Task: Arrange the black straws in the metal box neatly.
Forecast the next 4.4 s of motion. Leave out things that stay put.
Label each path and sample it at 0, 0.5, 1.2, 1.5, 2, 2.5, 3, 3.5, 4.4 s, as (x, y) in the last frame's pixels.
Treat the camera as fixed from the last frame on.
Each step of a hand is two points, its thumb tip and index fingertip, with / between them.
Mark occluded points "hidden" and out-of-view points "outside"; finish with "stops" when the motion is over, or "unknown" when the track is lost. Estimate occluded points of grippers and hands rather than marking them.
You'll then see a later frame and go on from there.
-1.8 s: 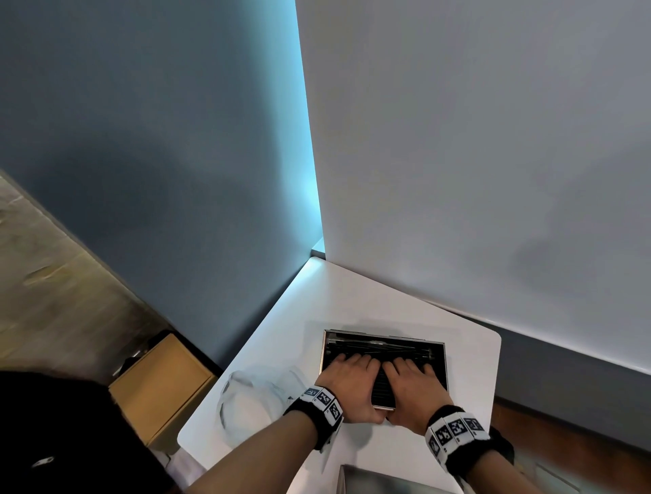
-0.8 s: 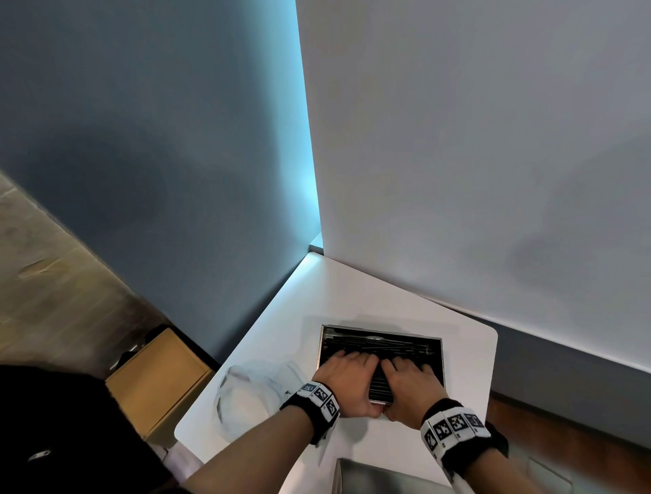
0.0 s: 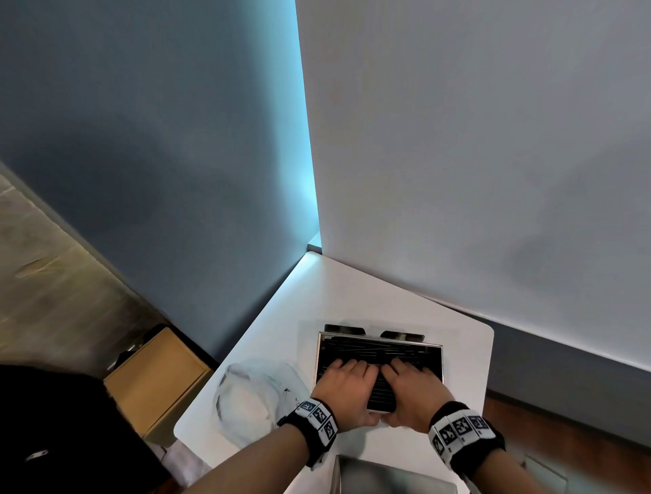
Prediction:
left hand: (377, 421)/(367, 385) (379, 412)/(373, 366) (379, 414)/(366, 377) (378, 411)/(367, 376) (380, 412)/(373, 366) (380, 410)/(369, 373) (378, 412)/(368, 374) (380, 410)/(370, 372) (380, 404)/(368, 366)
right hand: (382, 417)/(381, 373) (392, 417)/(384, 375) (395, 421)/(388, 385) (393, 406)/(384, 372) (390, 410)/(384, 360) (375, 411)/(381, 365) (382, 356)/(384, 363) (416, 380)/(415, 386) (377, 389)/(382, 360)

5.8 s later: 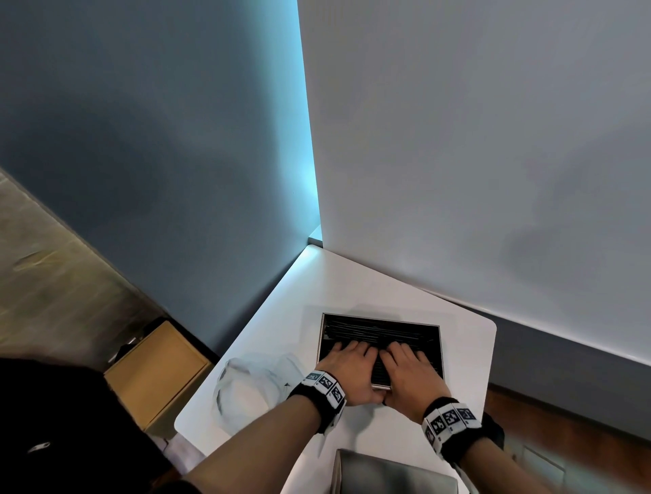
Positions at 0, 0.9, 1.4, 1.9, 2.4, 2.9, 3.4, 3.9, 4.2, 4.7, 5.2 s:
left hand: (383, 396)/(372, 355) (382, 398)/(369, 360) (382, 398)/(370, 360) (381, 400)/(369, 367) (383, 401)/(371, 364) (382, 401)/(368, 371) (384, 399)/(368, 365) (383, 400)/(374, 362) (377, 393)/(369, 365) (374, 391)/(369, 361) (372, 391)/(370, 372)
right hand: (382, 404)/(384, 366) (385, 402)/(384, 369) (383, 396)/(379, 359) (388, 415)/(385, 376) (389, 416)/(384, 377) (390, 416)/(388, 384) (389, 411)/(384, 374) (384, 406)/(386, 374) (382, 399)/(381, 362) (382, 400)/(378, 368) (382, 395)/(377, 358)

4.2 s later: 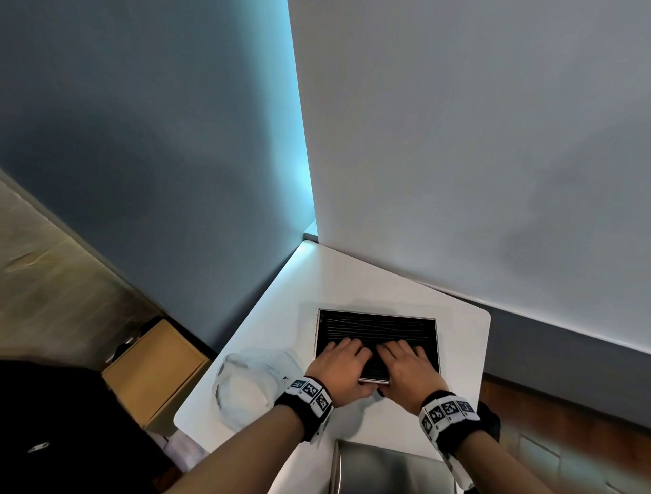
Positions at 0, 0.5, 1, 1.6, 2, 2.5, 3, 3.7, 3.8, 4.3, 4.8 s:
left hand: (373, 383)/(366, 356) (371, 382)/(366, 352) (369, 381)/(366, 363) (370, 382)/(365, 354) (371, 379)/(365, 356) (371, 382)/(367, 366) (371, 385)/(363, 362) (371, 385)/(366, 368) (372, 384)/(365, 366) (371, 387)/(364, 372) (371, 392)/(365, 376)
right hand: (378, 389)/(378, 353) (379, 390)/(374, 359) (379, 386)/(373, 349) (379, 393)/(376, 366) (374, 383)/(376, 356) (377, 388)/(372, 353) (377, 389)/(380, 373) (380, 387)/(378, 367) stops

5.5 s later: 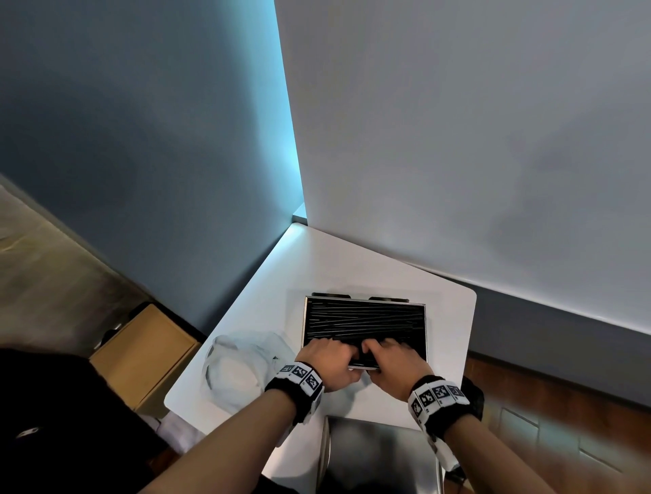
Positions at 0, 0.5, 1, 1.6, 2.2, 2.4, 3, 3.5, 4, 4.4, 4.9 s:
rectangular metal box: (365, 334) (365, 332) (366, 334) (365, 333) (365, 332) (365, 330) (364, 320) stops
bunch of black straws: (365, 329) (365, 328) (366, 329) (365, 329) (365, 328) (365, 327) (364, 312) stops
left hand: (360, 370)/(355, 358) (360, 369)/(352, 356) (357, 370)/(353, 359) (357, 371)/(349, 361) (360, 372)/(347, 360) (359, 371)/(347, 360) (359, 356)/(350, 348) (349, 352)/(338, 346) (351, 320)/(355, 309) (352, 325)/(358, 310) (358, 332)/(347, 340)
right hand: (373, 371)/(365, 352) (374, 369)/(368, 359) (374, 373)/(362, 350) (369, 376)/(362, 361) (362, 374)/(361, 359) (362, 373)/(359, 356) (368, 359)/(363, 344) (370, 357)/(363, 354) (376, 335)/(359, 328) (377, 324)/(375, 315) (361, 352)/(368, 345)

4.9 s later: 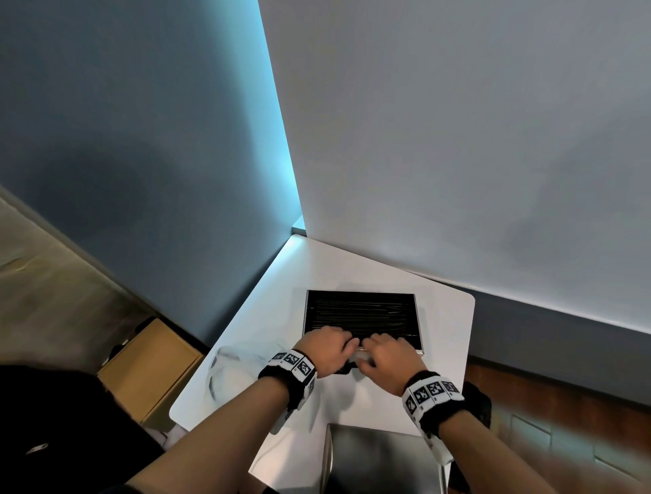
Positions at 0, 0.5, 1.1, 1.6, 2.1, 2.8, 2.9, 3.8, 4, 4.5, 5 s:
bunch of black straws: (362, 319) (358, 317) (356, 318) (367, 324) (362, 333) (354, 325) (354, 325) (359, 326) stops
left hand: (356, 339)/(346, 347) (345, 329)/(350, 320) (308, 307)/(302, 310) (311, 310)/(310, 312) (305, 320)/(306, 323) (304, 313)/(304, 316) (303, 310)/(307, 316) (307, 313)/(307, 311) (307, 309)/(307, 306) (306, 304)/(309, 309) (306, 308)/(309, 311)
right hand: (359, 358)/(366, 351) (362, 327)/(362, 311) (414, 314)/(419, 319) (428, 323)/(426, 324) (423, 328)/(421, 331) (397, 328)/(402, 319) (358, 339)/(364, 337) (342, 333)/(349, 317) (381, 321)/(399, 312) (384, 315)/(392, 321) (384, 313)/(394, 320)

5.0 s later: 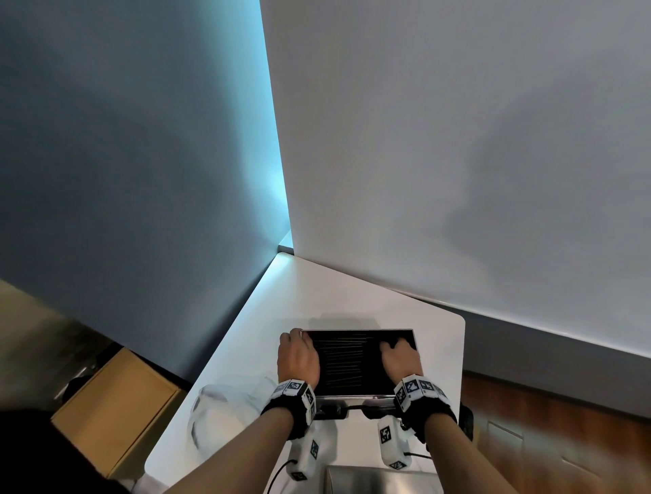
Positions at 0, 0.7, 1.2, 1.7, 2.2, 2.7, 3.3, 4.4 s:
left hand: (302, 341)/(305, 343) (301, 335)/(304, 340) (302, 335)/(305, 341) (303, 335)/(304, 340) (302, 334)/(304, 340) (301, 336)/(304, 341) (300, 336)/(303, 341) (308, 357)/(307, 350)
right hand: (385, 345)/(393, 350) (384, 353)/(399, 357) (383, 351)/(398, 354) (353, 381)/(356, 363) (347, 385)/(350, 392) (352, 373)/(354, 353) (352, 379)/(354, 382) (428, 371)/(425, 368)

